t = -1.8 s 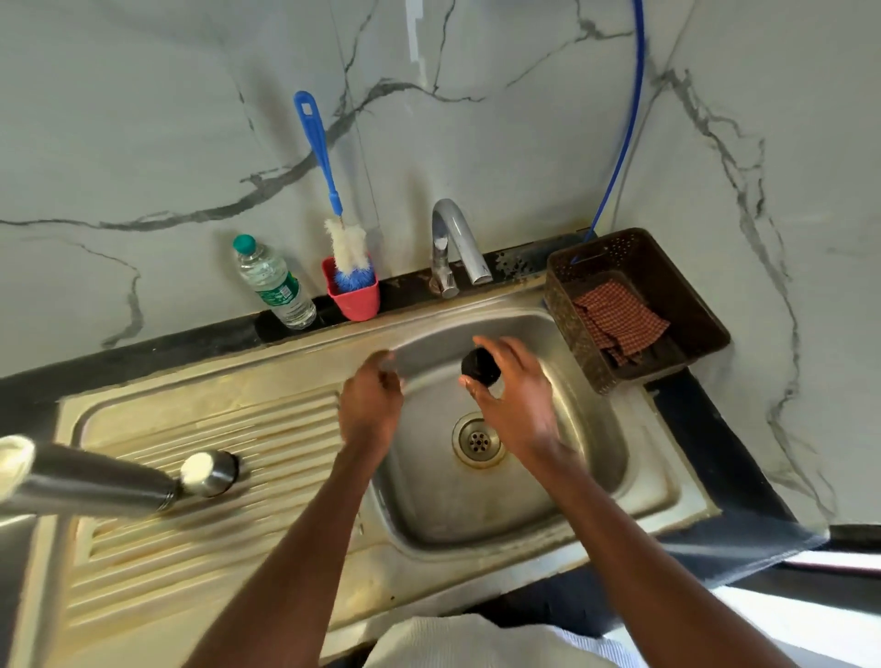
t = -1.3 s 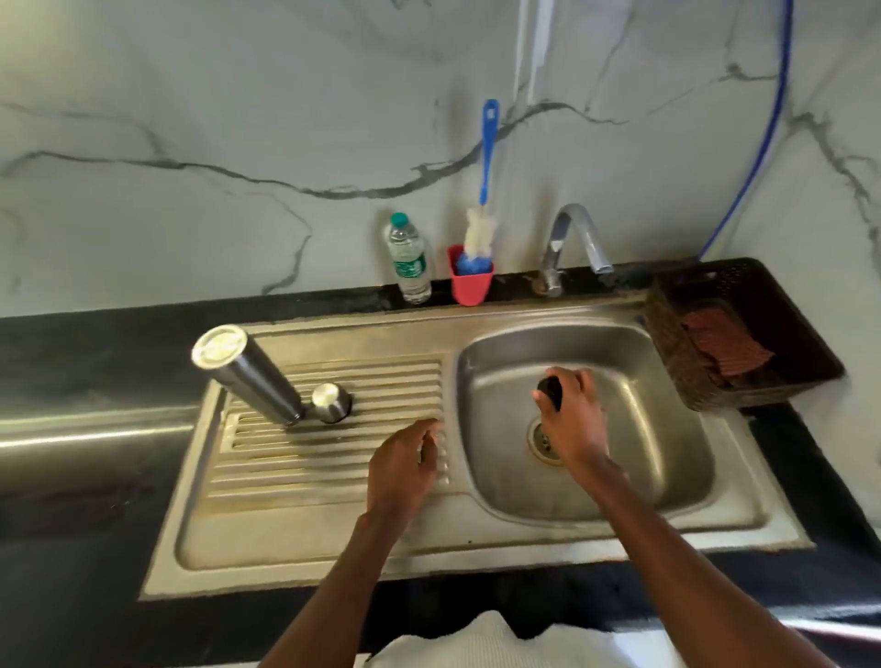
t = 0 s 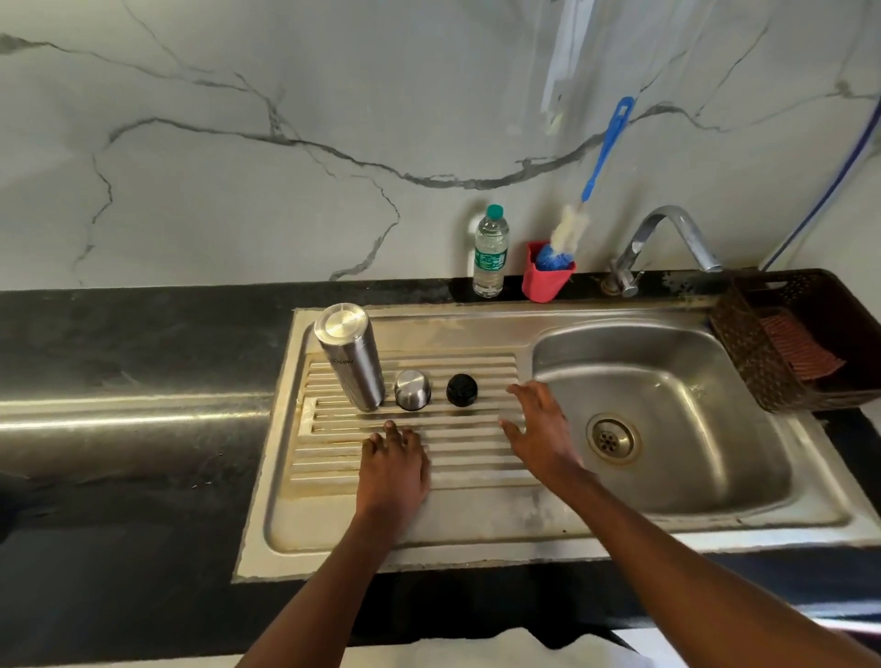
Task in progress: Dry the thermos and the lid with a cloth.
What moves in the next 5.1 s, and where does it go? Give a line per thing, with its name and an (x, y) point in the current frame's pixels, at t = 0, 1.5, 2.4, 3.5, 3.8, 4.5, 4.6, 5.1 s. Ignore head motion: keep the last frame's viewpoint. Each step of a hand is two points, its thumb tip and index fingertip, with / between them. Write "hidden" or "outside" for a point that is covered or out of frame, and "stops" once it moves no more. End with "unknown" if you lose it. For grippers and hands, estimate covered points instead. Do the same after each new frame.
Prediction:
red checkered cloth: (798, 347) (769, 346) (880, 282) (597, 392) (626, 376) (653, 347) (656, 338) (674, 324)
left hand: (423, 455)/(404, 438) (791, 361)/(773, 328) (769, 316)/(783, 307) (608, 352)/(610, 345) (599, 327)/(599, 320) (630, 316)/(599, 288) (632, 307)/(609, 276) (618, 274)/(604, 247)
right hand: (501, 424)/(507, 392) (783, 347)/(797, 321) outside (618, 376)/(611, 383) (713, 343)/(700, 347) (719, 344)/(700, 339) (729, 340)/(697, 338) (728, 363)/(733, 320)

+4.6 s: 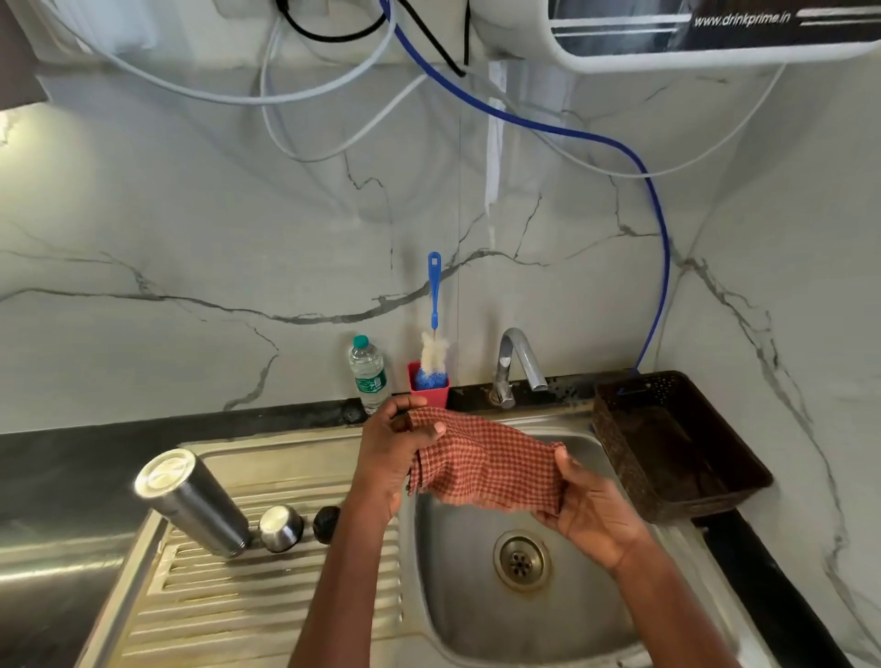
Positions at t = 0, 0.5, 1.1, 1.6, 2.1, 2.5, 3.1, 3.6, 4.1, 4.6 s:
red checkered cloth: (485, 461) (497, 447) (512, 444) (524, 472) (531, 478) (537, 477) (514, 487) (509, 507) (481, 551) (357, 522)
left hand: (447, 435)/(430, 405) (436, 403)/(421, 378) (453, 416)/(458, 394) (471, 439)/(449, 410) (543, 435)/(516, 402) (483, 412)/(480, 401) (505, 456)/(508, 455) (442, 492)/(441, 499) (368, 522)/(376, 537) (198, 539)/(155, 542)
right hand: (553, 459)/(535, 456) (550, 484)/(562, 436) (582, 486)/(573, 427) (570, 491)/(575, 469) (537, 468)/(531, 453) (556, 468)/(534, 456) (534, 485)/(521, 457) (495, 483)/(489, 466) (474, 545)/(472, 532) (336, 525)/(342, 512)

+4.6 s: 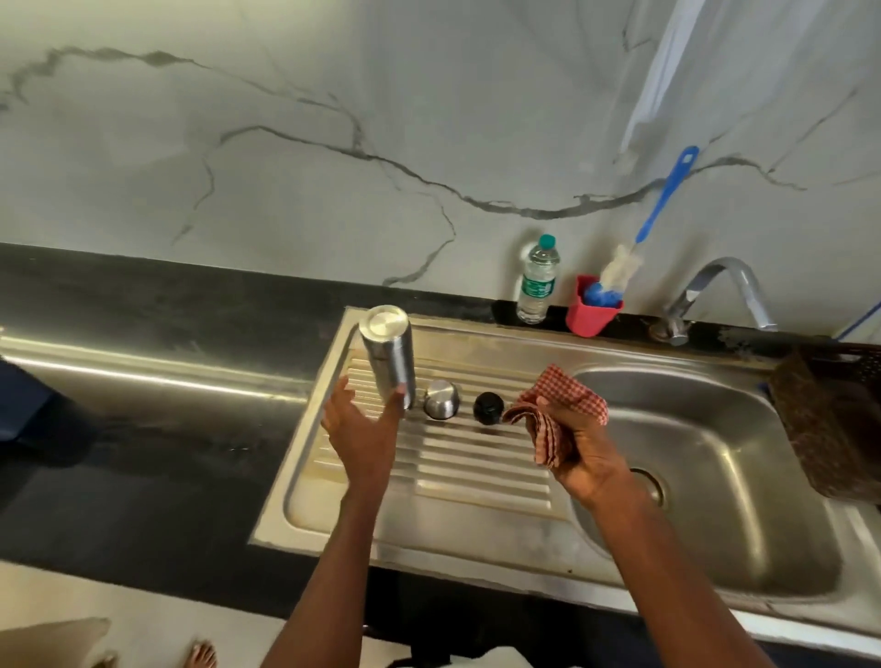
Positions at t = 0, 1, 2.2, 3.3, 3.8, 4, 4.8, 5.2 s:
stainless steel thermos: (391, 358) (497, 332) (650, 387) (645, 377) (687, 378) (691, 385) (685, 365) (689, 375)
red checkered cloth: (555, 412) (644, 391) (708, 416) (679, 327) (734, 324) (742, 366) (735, 353) (713, 308)
left hand: (402, 388)/(358, 382) (518, 313)/(487, 306) (649, 357)/(652, 379) (635, 327)/(670, 334) (673, 335)/(697, 342) (680, 326)/(716, 346) (690, 309)/(705, 334) (677, 308)/(695, 320)
right hand: (538, 409)/(534, 399) (743, 382)/(657, 373) (699, 441)/(695, 386) (684, 335)/(701, 282) (739, 328)/(753, 278) (718, 385)/(740, 329) (728, 369)/(738, 316) (713, 315)/(719, 274)

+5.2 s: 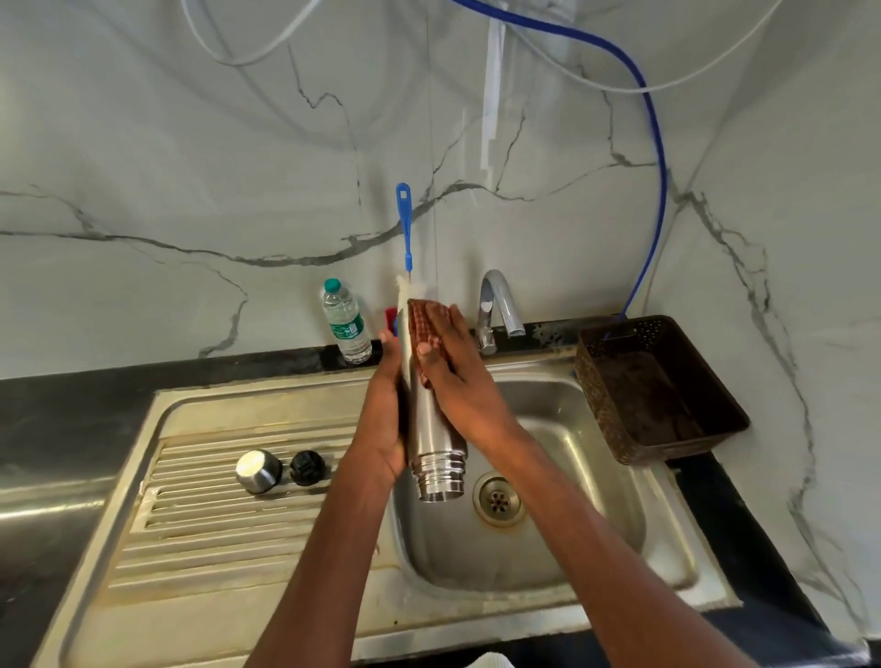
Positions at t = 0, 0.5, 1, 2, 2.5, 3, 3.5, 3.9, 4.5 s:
stainless steel thermos: (435, 399) (447, 403) (437, 416) (453, 421) (442, 428) (440, 416) (455, 414) (444, 420) (388, 384)
red checkered cloth: (425, 335) (442, 344) (434, 421) (448, 328) (445, 357) (448, 396) (445, 334) (464, 395) (437, 502)
left hand: (403, 340)/(437, 344) (425, 351)/(459, 352) (414, 356)/(444, 372) (430, 347)/(461, 340) (418, 350)/(466, 340) (423, 346)/(467, 355) (429, 349)/(467, 341) (451, 356)/(454, 368) (387, 339)/(362, 348)
right hand: (420, 343)/(428, 300) (438, 343)/(449, 300) (419, 440)/(425, 379) (444, 330)/(456, 287) (424, 376)/(431, 315) (438, 410)/(454, 353) (440, 334)/(452, 293) (461, 377)/(444, 372) (450, 435)/(430, 449)

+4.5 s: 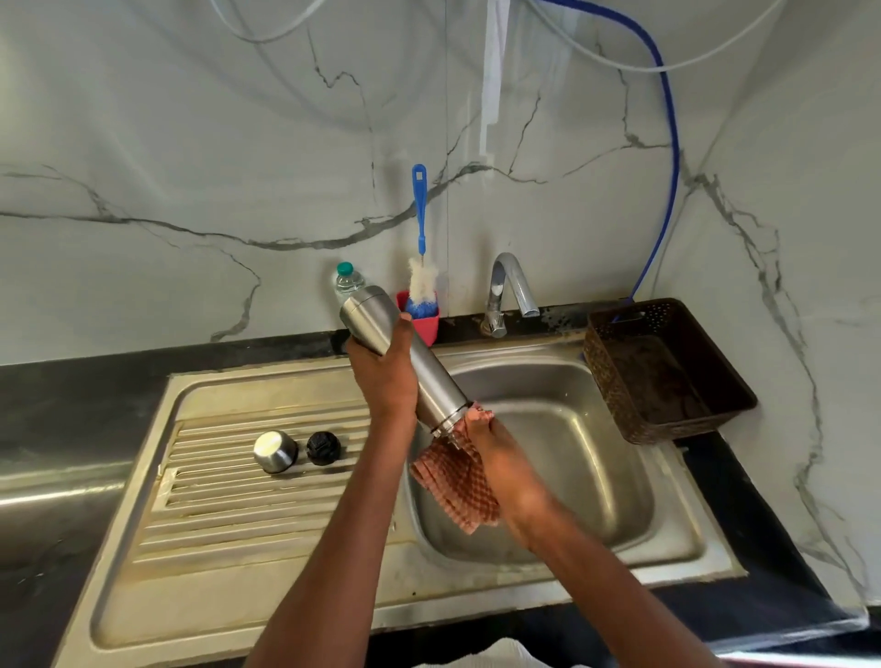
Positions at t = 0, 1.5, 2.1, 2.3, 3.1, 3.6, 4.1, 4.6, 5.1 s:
stainless steel thermos: (406, 364) (387, 369) (393, 347) (407, 352) (403, 380) (416, 442) (407, 409) (432, 407) (394, 382)
red checkered cloth: (457, 477) (458, 387) (463, 381) (491, 455) (492, 480) (439, 368) (460, 370) (461, 348) (451, 475)
left hand: (406, 319)/(379, 330) (388, 327)/(391, 350) (418, 311)/(407, 333) (418, 333)/(421, 325) (414, 351)/(417, 350) (453, 453)/(436, 395) (440, 430)/(426, 379) (454, 395)/(443, 365) (397, 348)/(388, 350)
right hand: (469, 412)/(449, 427) (444, 409)/(459, 354) (456, 405)/(463, 361) (482, 400)/(453, 421) (483, 420)/(451, 449) (440, 365)/(424, 355) (446, 333)/(449, 367) (466, 308)/(440, 315) (448, 400)/(416, 427)

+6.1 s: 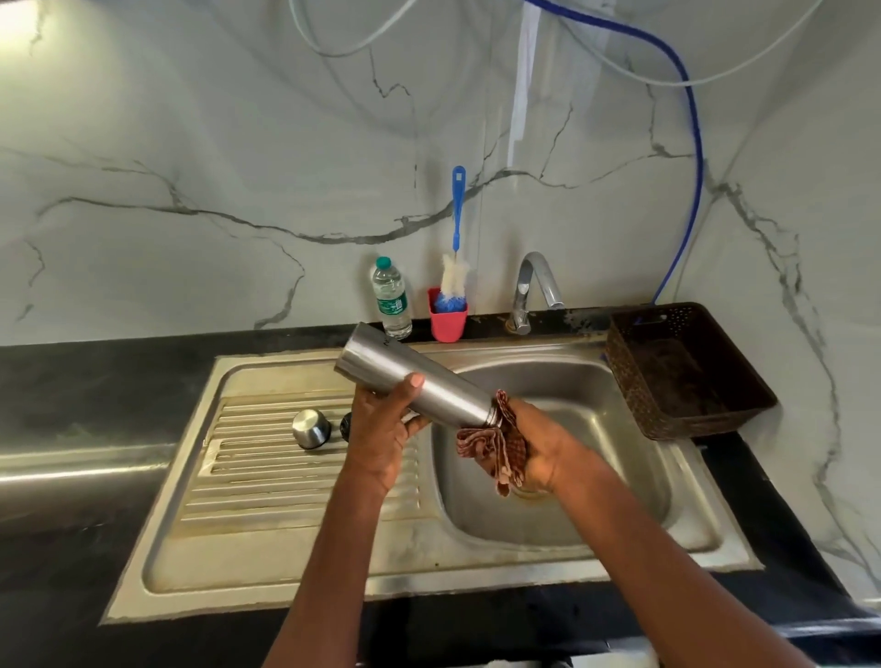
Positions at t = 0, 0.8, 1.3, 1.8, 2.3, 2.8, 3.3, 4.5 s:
stainless steel thermos: (420, 384) (406, 418) (368, 439) (285, 468) (238, 462) (212, 456) stops
steel thermos cup lid: (311, 428) (311, 428) (311, 428) (311, 428) hidden hidden hidden (314, 389)
red checkered cloth: (498, 442) (490, 426) (468, 472) (410, 462) (277, 441) (235, 438) (263, 441) (436, 418)
left hand: (422, 382)/(396, 361) (404, 402)/(388, 402) (368, 429)/(320, 416) (245, 455)/(292, 467) (225, 450)/(262, 470) (212, 452)/(258, 481) (185, 473)/(237, 495) (334, 389)/(307, 377)
right hand: (489, 397)/(461, 433) (478, 393)/(468, 393) (448, 419)/(444, 455) (394, 443)/(397, 436) (248, 461)/(262, 412) (202, 447)/(223, 412) (237, 437)/(253, 421) (417, 419)/(430, 397)

